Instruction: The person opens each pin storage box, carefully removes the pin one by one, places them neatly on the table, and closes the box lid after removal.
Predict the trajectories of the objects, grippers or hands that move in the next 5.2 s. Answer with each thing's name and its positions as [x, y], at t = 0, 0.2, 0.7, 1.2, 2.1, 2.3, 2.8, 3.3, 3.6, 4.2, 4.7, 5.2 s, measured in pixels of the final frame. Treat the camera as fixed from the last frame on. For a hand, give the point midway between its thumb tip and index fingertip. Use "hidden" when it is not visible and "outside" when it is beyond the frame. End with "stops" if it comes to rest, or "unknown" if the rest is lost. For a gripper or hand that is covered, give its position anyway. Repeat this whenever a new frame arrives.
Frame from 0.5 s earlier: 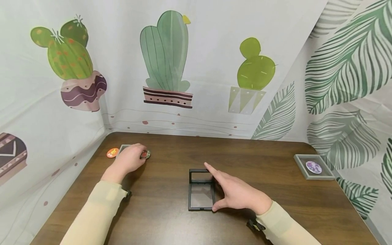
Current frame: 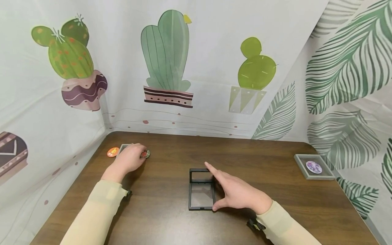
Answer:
left hand: [141, 154] [142, 153] [142, 154] [141, 154] [141, 153] [142, 153] [149, 149] [165, 152] [174, 156] [186, 167] [188, 172] [188, 171]

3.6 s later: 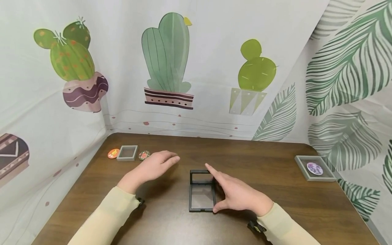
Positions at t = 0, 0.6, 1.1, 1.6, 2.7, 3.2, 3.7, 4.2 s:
left hand: [174, 157] [186, 169] [188, 173] [189, 172] [190, 176] [191, 182] [192, 188] [192, 192]

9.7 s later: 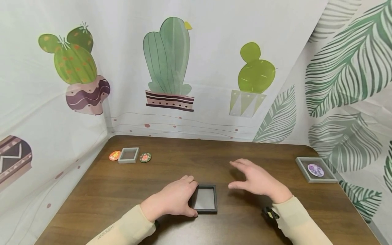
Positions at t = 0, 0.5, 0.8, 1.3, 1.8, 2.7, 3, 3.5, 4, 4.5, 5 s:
right hand: [226, 173] [248, 158] [258, 154] [275, 152] [291, 152] [298, 157] [298, 158] [301, 158] [303, 160] stops

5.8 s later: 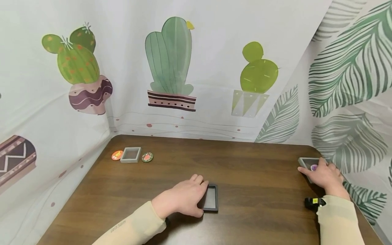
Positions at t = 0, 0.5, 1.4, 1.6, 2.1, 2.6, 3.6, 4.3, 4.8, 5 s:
black framed pin box: [206, 198] [202, 188] [178, 164] [175, 162] [169, 157] [166, 156] stops
gray box with purple pin: [318, 170] [317, 170] [318, 170] [318, 170] [318, 170] [319, 170] [318, 170] [317, 169] [311, 167] [308, 166]
left hand: [201, 195] [195, 186] [172, 163] [169, 161] [163, 156] stops
right hand: [306, 162] [306, 161] [306, 160] [306, 160] [306, 161] [306, 160] [306, 161] [305, 160] [300, 158] [297, 157]

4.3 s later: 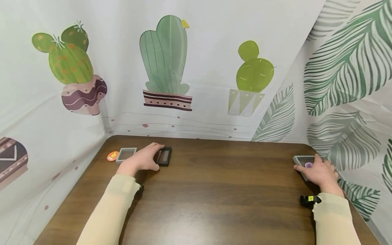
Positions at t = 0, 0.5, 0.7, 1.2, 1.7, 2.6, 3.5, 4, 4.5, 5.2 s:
gray box with purple pin: [312, 167] [307, 166] [304, 165] [289, 161] [274, 159] [243, 165] [222, 179] [213, 189] [209, 197] [208, 202]
right hand: [301, 158] [296, 156] [293, 155] [278, 153] [263, 152] [232, 160] [211, 176] [203, 186] [198, 194] [196, 200]

